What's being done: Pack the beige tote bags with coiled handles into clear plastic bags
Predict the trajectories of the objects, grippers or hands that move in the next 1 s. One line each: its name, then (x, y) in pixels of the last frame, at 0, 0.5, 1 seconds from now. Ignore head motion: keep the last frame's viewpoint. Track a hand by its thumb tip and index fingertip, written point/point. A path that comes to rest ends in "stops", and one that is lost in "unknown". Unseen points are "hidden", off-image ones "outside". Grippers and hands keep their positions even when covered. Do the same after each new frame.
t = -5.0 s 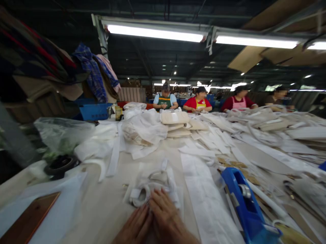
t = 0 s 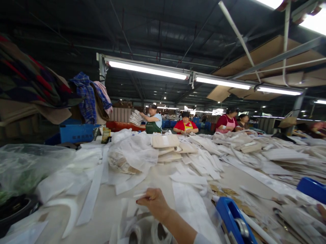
translucent white wrapping strip: (140, 197) (143, 227) outside

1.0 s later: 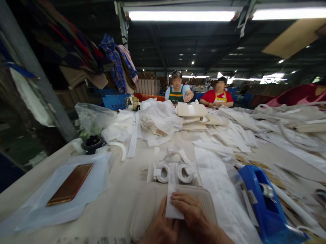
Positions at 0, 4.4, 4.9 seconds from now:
beige tote bag with coiled handles: (173, 210) (177, 188) (177, 217)
translucent white wrapping strip: (173, 195) (174, 180) (173, 180)

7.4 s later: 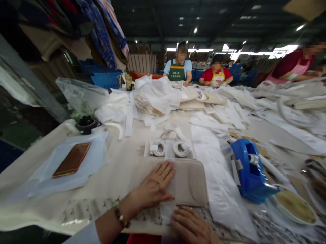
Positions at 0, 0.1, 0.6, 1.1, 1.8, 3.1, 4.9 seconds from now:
translucent white wrapping strip: (168, 207) (168, 220) (167, 220) (168, 226) (166, 222) (169, 174) hidden
left hand: (170, 199)/(175, 172) (170, 202)/(175, 171) (170, 207)/(174, 171) (169, 205)/(174, 171) (170, 206)/(174, 171) (163, 210)/(169, 197) unknown
right hand: (179, 236)/(169, 227) (179, 240)/(169, 229) (173, 243)/(164, 239) outside outside (168, 168)/(173, 175) (265, 170)/(261, 177)

